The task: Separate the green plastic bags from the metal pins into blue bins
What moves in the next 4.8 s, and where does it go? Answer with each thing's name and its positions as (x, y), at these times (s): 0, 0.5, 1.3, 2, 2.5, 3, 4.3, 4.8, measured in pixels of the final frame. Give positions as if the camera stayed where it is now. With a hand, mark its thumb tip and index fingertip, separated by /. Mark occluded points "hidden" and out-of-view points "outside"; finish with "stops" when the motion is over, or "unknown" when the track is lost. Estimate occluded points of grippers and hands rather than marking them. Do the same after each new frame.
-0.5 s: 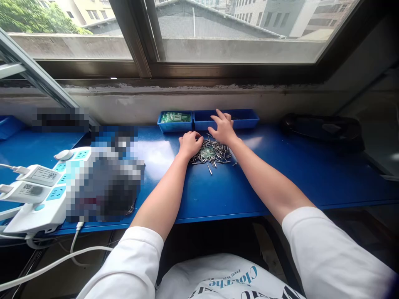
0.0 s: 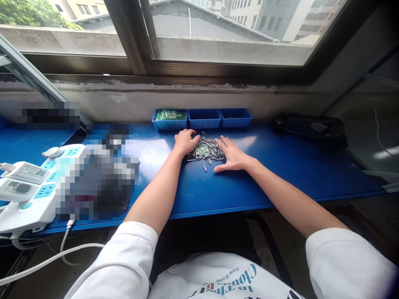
small green plastic bag: (203, 150) (202, 149) (201, 147) (204, 148) (202, 147) (199, 141) (175, 107) hidden
pile of metal pins: (206, 150) (200, 150) (200, 146) stops
left hand: (199, 135)/(197, 134) (202, 137)/(205, 138) (198, 157)/(191, 134) (208, 143)/(201, 129) (202, 136)/(199, 135) (196, 129)/(199, 133) (186, 121)/(179, 110) (185, 126)/(173, 116)
right hand: (214, 171)/(215, 139) (195, 163)/(201, 134) (197, 146)/(202, 129) (207, 130)/(203, 133) (203, 156)/(200, 144) (202, 141)/(201, 143) (206, 132)/(207, 132) (204, 135)/(205, 135)

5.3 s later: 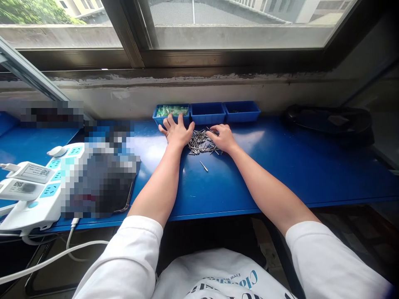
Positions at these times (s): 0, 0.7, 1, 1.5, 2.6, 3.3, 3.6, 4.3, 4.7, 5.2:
silver metal pin: hidden hidden hidden (206, 133) (213, 118) hidden hidden hidden hidden hidden
left hand: (193, 124)/(183, 114) (196, 129)/(196, 126) (202, 135)/(202, 132) (204, 135)/(205, 131) (198, 128)/(199, 125) (197, 133)/(197, 131) (197, 133)/(198, 131) (201, 135)/(201, 137) (202, 134)/(204, 132) (200, 134)/(204, 131)
right hand: (206, 133)/(209, 131) (208, 138)/(207, 136) (209, 138)/(207, 137) (210, 135)/(207, 135) (218, 126)/(216, 121) (225, 126)/(236, 112) (221, 126)/(224, 119) (207, 137)/(207, 138) (205, 136)/(202, 137) (208, 129)/(208, 131)

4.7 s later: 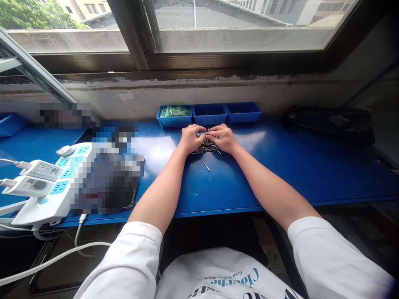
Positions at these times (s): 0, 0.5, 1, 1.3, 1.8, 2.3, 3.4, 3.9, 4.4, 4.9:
silver metal pin: (206, 133) (209, 128) (210, 129) (210, 129) (222, 113) hidden hidden hidden hidden hidden
silver metal pin: hidden hidden hidden hidden hidden hidden hidden (209, 131) (209, 129) (223, 111)
left hand: (204, 134)/(207, 132) (203, 134)/(207, 131) (209, 133)/(208, 129) (207, 131)/(208, 131) (201, 128)/(199, 123) (199, 131)/(200, 128) (206, 136)/(205, 136) (206, 133)/(207, 135) (203, 129)/(204, 133) (198, 125)/(198, 127)
right hand: (207, 136)/(205, 137) (211, 129)/(210, 131) (212, 126)/(214, 132) (213, 125)/(213, 132) (221, 122)/(222, 115) (225, 126)/(231, 114) (210, 136)/(211, 137) (210, 129)/(216, 140) (213, 130)/(211, 129) (225, 123)/(226, 113)

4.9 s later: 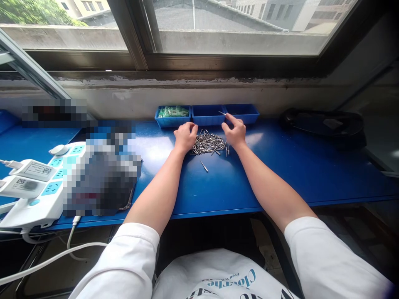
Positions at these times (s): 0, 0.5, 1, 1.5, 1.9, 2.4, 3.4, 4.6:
left hand: (196, 126)/(197, 128) (197, 132)/(198, 132) (198, 133)/(198, 133) (201, 135)/(201, 136) (205, 139)/(205, 135) (208, 136)/(209, 136) (207, 134)/(207, 132) (203, 136)/(203, 132)
right hand: (223, 124)/(224, 115) (225, 130)/(233, 113) (222, 132)/(222, 133) (212, 136)/(215, 139) (214, 131)/(215, 134) (208, 133)/(212, 135) (215, 131)/(213, 131) (209, 137)/(211, 132)

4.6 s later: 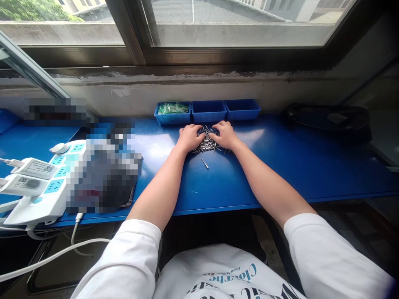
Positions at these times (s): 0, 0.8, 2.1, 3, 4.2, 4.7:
silver metal pin: hidden (210, 131) (209, 128) (239, 101) hidden hidden
left hand: (204, 133)/(203, 128) (209, 136)/(212, 135) (203, 131)/(207, 133) (200, 129)/(201, 127) (203, 131)/(202, 127) (204, 132)/(204, 129)
right hand: (210, 134)/(211, 129) (210, 136)/(210, 137) (213, 124)/(213, 128) (228, 119)/(235, 105) (211, 133)/(210, 131) (209, 133)/(206, 132)

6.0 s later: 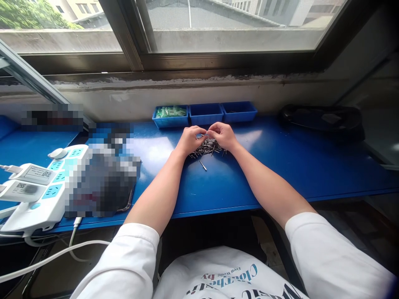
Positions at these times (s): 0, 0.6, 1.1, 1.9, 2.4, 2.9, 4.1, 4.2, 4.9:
silver metal pin: (207, 133) (216, 114) (228, 107) hidden hidden hidden hidden hidden hidden
silver metal pin: hidden hidden hidden hidden hidden (206, 132) (231, 107) (230, 108) hidden
left hand: (207, 135)/(208, 135) (202, 131)/(201, 128) (201, 132)/(201, 131) (202, 135)/(202, 136) (202, 135)/(202, 137) (205, 134)/(206, 133) (193, 130)/(197, 130) (194, 131)/(197, 131) (198, 134)/(200, 134)
right hand: (206, 132)/(209, 133) (216, 123)/(217, 120) (219, 128)/(225, 112) (205, 138)/(205, 132) (206, 138)/(206, 139) (206, 132)/(207, 134) (222, 125)/(227, 111) (222, 125)/(227, 111) (205, 137)/(208, 135)

